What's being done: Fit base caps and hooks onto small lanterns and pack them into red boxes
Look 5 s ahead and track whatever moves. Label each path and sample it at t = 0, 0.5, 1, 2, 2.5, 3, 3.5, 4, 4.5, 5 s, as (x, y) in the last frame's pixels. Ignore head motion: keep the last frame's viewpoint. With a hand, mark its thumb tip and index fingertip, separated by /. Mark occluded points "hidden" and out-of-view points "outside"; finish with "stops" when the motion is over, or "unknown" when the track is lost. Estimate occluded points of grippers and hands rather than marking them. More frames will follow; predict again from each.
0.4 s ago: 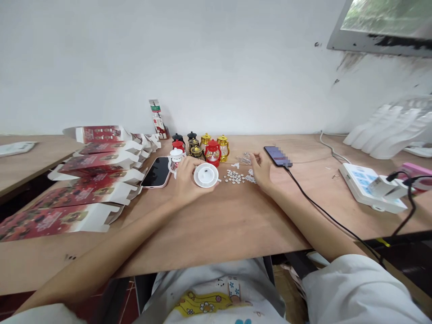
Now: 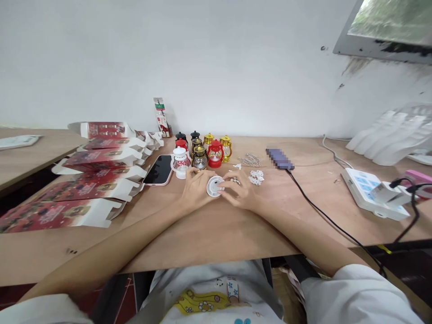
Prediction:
right hand: (220, 189)/(219, 186) (222, 186)/(222, 188) (221, 186)/(221, 187) (220, 188)/(223, 189) (221, 189)/(223, 190) (225, 191)/(227, 192) (242, 166)/(243, 167) (241, 167)/(238, 166) (241, 172)/(231, 168) (244, 170)/(237, 165)

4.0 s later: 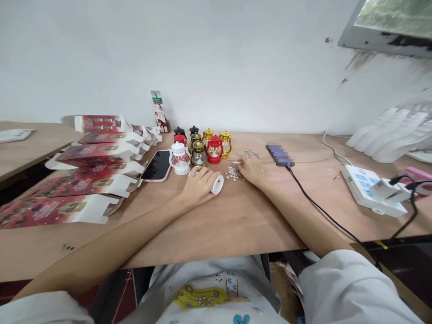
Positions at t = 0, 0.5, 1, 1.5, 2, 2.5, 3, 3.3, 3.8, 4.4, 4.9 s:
right hand: (241, 164)/(238, 163) (240, 168)/(230, 164) (244, 166)/(236, 161) (228, 170)/(226, 166) (217, 183)/(218, 174) (217, 183)/(218, 174) (216, 186)/(218, 175) (216, 187)/(218, 177) (216, 186)/(218, 187) (216, 186)/(216, 181) (218, 186)/(220, 182)

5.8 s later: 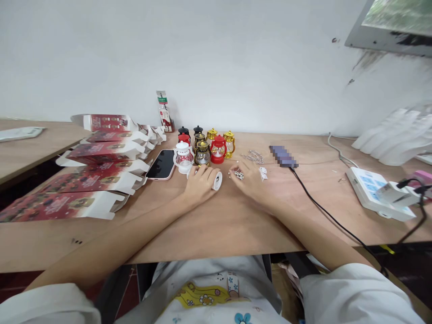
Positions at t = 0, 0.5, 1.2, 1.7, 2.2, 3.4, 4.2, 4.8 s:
small white lantern: (215, 181) (215, 182) (216, 181) (216, 182) (216, 181) (217, 181) (207, 178) (219, 160)
left hand: (217, 181)/(219, 172) (218, 180)/(219, 172) (218, 180)/(219, 173) (218, 181)/(219, 173) (218, 180)/(218, 173) (219, 180)/(218, 173) (221, 173)/(221, 174) (236, 166)/(236, 167)
right hand: (233, 171)/(231, 173) (221, 182)/(220, 183) (220, 182)/(219, 183) (220, 182)/(220, 183) (220, 182)/(220, 183) (221, 183)/(222, 184) (225, 179)/(225, 178) (236, 170)/(237, 169)

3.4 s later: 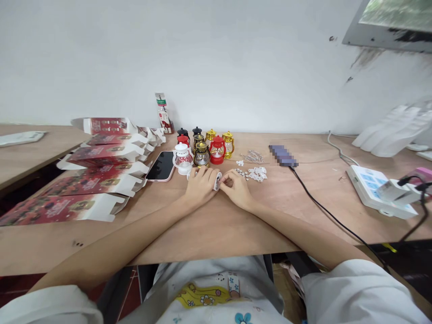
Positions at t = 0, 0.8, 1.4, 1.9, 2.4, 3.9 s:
small white lantern: (216, 182) (207, 178) (219, 160) (219, 157) (218, 152) (217, 160)
left hand: (218, 181)/(218, 173) (220, 174)/(220, 175) (235, 167)/(235, 167) (230, 170)/(236, 171) (230, 166)/(233, 161) (223, 190)/(235, 183)
right hand: (220, 184)/(221, 185) (224, 180)/(225, 178) (235, 171)/(237, 170) (236, 171)/(238, 173) (237, 171)/(232, 165) (232, 176)/(237, 164)

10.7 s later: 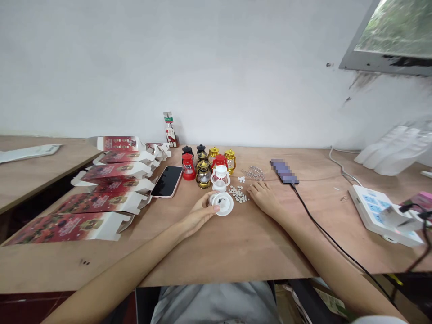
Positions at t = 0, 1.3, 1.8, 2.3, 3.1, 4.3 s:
small white lantern: (221, 202) (219, 197) (217, 196) (216, 192) (213, 192) (218, 196)
left hand: (221, 208)/(221, 194) (220, 200)/(217, 191) (215, 196)/(215, 187) (213, 193)/(211, 183) (212, 193)/(211, 187) (218, 199)/(216, 188)
right hand: (249, 191)/(249, 193) (240, 201)/(232, 203) unknown

